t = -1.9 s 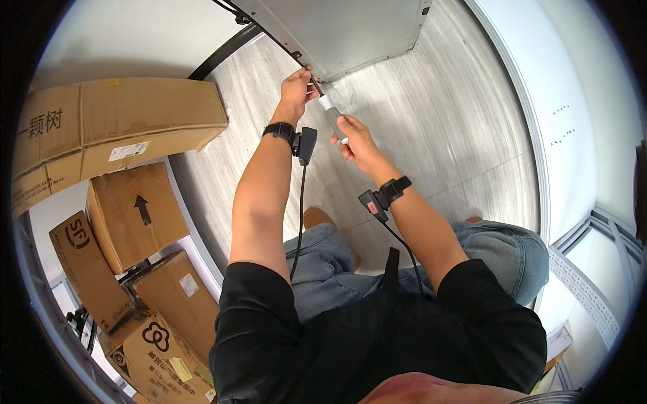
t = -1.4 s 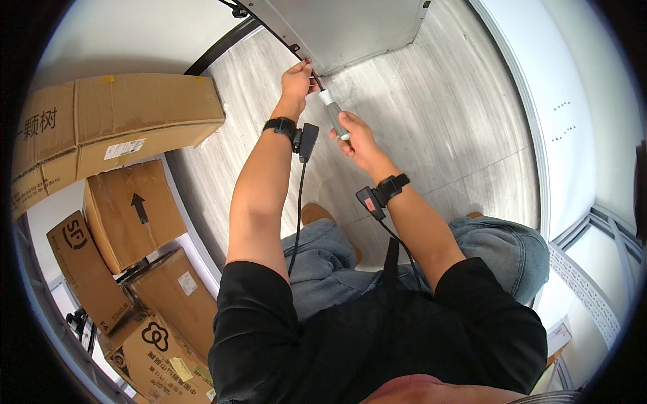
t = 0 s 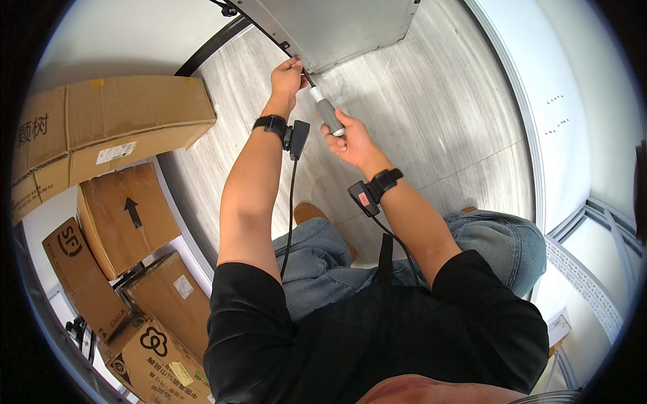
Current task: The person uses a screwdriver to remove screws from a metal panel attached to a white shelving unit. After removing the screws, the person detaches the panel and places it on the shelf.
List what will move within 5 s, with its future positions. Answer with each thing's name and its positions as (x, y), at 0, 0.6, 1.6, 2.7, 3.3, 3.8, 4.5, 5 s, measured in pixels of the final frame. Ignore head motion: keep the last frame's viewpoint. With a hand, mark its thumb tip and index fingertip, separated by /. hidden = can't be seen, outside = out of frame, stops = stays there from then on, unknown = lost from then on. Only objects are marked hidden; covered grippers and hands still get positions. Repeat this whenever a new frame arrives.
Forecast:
left hand: (300, 63)/(304, 59) (307, 63)/(300, 62) (312, 71)/(298, 64) (309, 70)/(299, 62) (308, 69)/(300, 63) (307, 68)/(299, 62) (301, 59)/(299, 62) (296, 59)/(300, 63)
right hand: (338, 109)/(325, 117) (321, 119)/(327, 116) (318, 125)/(327, 114) (323, 127)/(324, 116) (321, 126)/(322, 115) (319, 129)/(322, 114) stops

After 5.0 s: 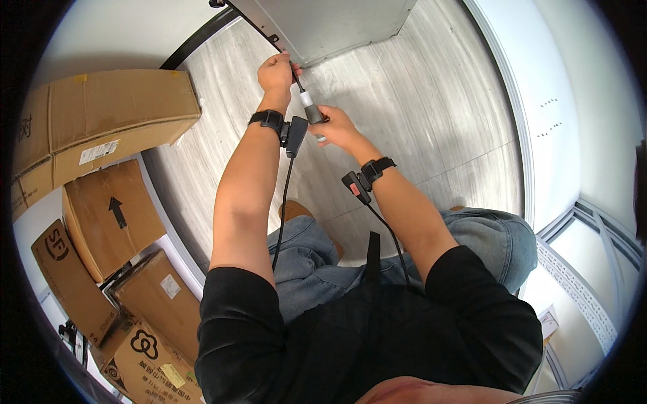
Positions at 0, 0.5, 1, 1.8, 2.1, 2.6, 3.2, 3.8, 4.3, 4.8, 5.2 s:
screwdriver with gray and white handle: (307, 101) (356, 104) (449, 91) (501, 133) (500, 136) (502, 136) (422, 89) (399, 79) (382, 68) (397, 65) (390, 63)
left hand: (287, 53)/(291, 57) (325, 50)/(329, 52) (443, 50)/(446, 57) (521, 97)/(519, 98) (524, 99)/(522, 97) (522, 96)/(520, 92) (412, 44)/(418, 47) (375, 40)/(381, 41) (371, 25)/(378, 27) (382, 24)/(388, 27) (380, 23)/(383, 26)
right hand: (309, 129)/(308, 117) (362, 128)/(358, 121) (443, 111)/(437, 98) (491, 146)/(491, 135) (491, 149)/(490, 138) (493, 148)/(492, 137) (424, 114)/(416, 103) (411, 96)/(403, 99) (384, 88)/(378, 86) (407, 82)/(396, 82) (403, 81)/(388, 82)

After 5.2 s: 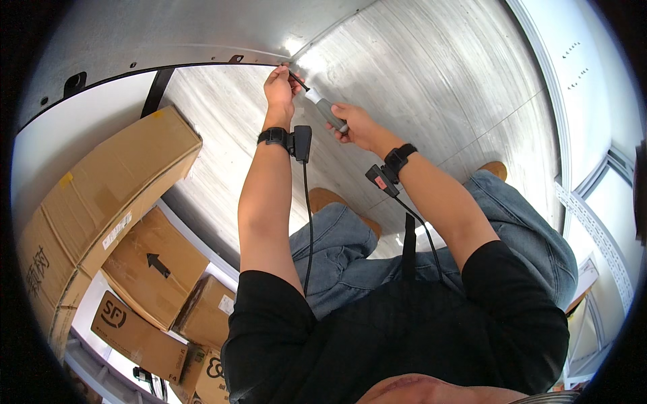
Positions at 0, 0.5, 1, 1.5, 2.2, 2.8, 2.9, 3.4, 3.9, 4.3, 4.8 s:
screwdriver with gray and white handle: (315, 98) (316, 94) (315, 97) (317, 96) (318, 96) (315, 96) (317, 97) (317, 96) (320, 96) (381, 82) (485, 101)
small silver screw: hidden hidden (287, 62) hidden hidden hidden hidden hidden (294, 55) (383, 22) hidden
left hand: (285, 67)/(290, 65) (294, 67)/(291, 69) (290, 67)/(292, 62) (291, 64)/(291, 62) (293, 64)/(293, 61) (289, 63)/(291, 61) (290, 62)/(292, 61) (289, 60)/(292, 62) (284, 62)/(292, 60) (352, 34)/(358, 34) (496, 43)/(493, 44)
right hand: (334, 107)/(326, 112) (327, 115)/(335, 95) (329, 122)/(329, 109) (331, 121)/(332, 106) (327, 122)/(330, 107) (326, 124)/(327, 110) (327, 124)/(326, 110) (326, 124)/(331, 109) (330, 119)/(335, 108) (385, 105)/(386, 102) (479, 119)/(477, 116)

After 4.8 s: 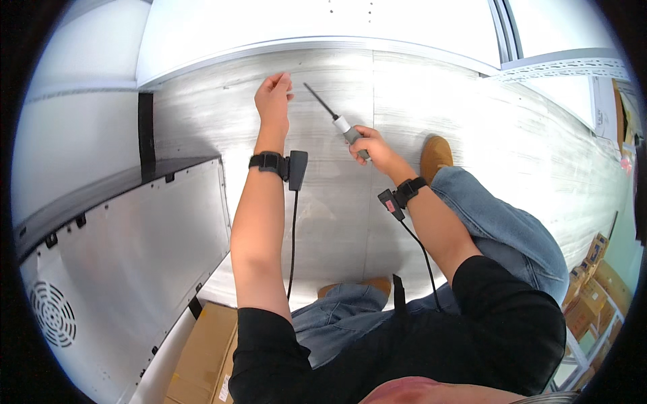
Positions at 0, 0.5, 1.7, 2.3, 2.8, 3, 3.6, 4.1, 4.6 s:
screwdriver with gray and white handle: (342, 124) (368, 108) (274, 210) (276, 186) stops
left hand: (287, 74)/(289, 74) (324, 28)/(322, 28) (236, 201)/(241, 195) (246, 177)/(244, 176) (245, 174)/(243, 173) (245, 174)/(243, 173) (246, 175)/(244, 175) (248, 174)/(244, 175) (255, 173)/(250, 177)
right hand: (354, 147)/(352, 143) (373, 129)/(371, 127) (288, 216)/(293, 214) (292, 189)/(294, 189) (292, 184)/(292, 187) (291, 183)/(293, 188) (296, 180)/(296, 189) (291, 189)/(293, 194) (294, 198)/(293, 181)

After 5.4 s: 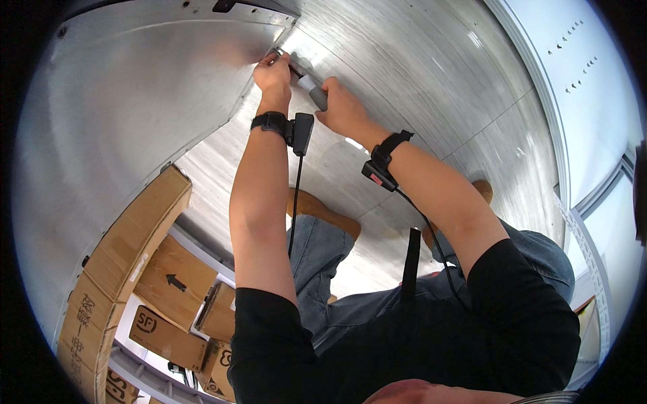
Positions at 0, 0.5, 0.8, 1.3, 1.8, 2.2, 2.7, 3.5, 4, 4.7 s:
screwdriver with gray and white handle: (307, 84) (307, 87) (310, 85) (308, 87) (307, 86) (309, 87) (310, 87) (350, 87) (479, 92) (467, 123)
small silver screw: (277, 49) (280, 49) (280, 50) (280, 49) (276, 49) (279, 49) (281, 53) (307, 51) (506, 35) hidden
left hand: (286, 54)/(278, 55) (286, 53)/(279, 53) (284, 50)/(279, 52) (286, 54)/(278, 54) (285, 53)/(277, 54) (281, 56)/(277, 54) (278, 50)/(280, 52) (305, 46)/(307, 47) (489, 20)/(487, 23) (543, 77)/(542, 72)
right hand: (319, 112)/(327, 88) (317, 122)/(323, 105) (318, 106)/(321, 100) (318, 111)/(322, 98) (320, 117)/(323, 93) (323, 113)/(321, 96) (326, 113)/(324, 94) (372, 104)/(363, 90) (483, 110)/(477, 101) (468, 137)/(465, 132)

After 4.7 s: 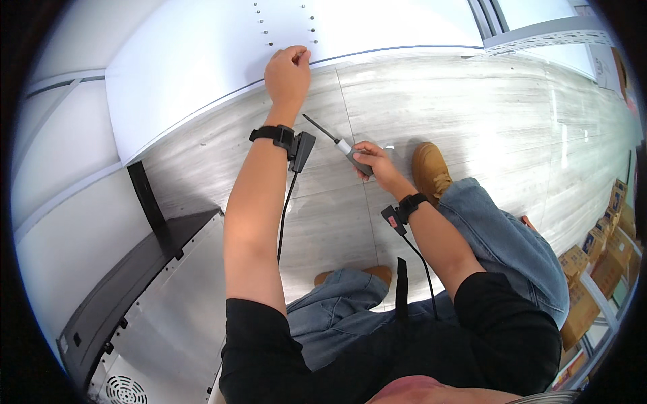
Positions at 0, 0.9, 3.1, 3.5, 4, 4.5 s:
screwdriver with gray and white handle: (344, 147) (301, 177) (299, 225) stops
left hand: (307, 53)/(304, 52) (247, 174)/(255, 172) (270, 223)/(271, 218) stops
right hand: (355, 154)/(352, 153) (310, 182)/(312, 181) (310, 223)/(314, 224) (314, 230)/(318, 219) (315, 231)/(317, 217) (314, 235)/(317, 223)

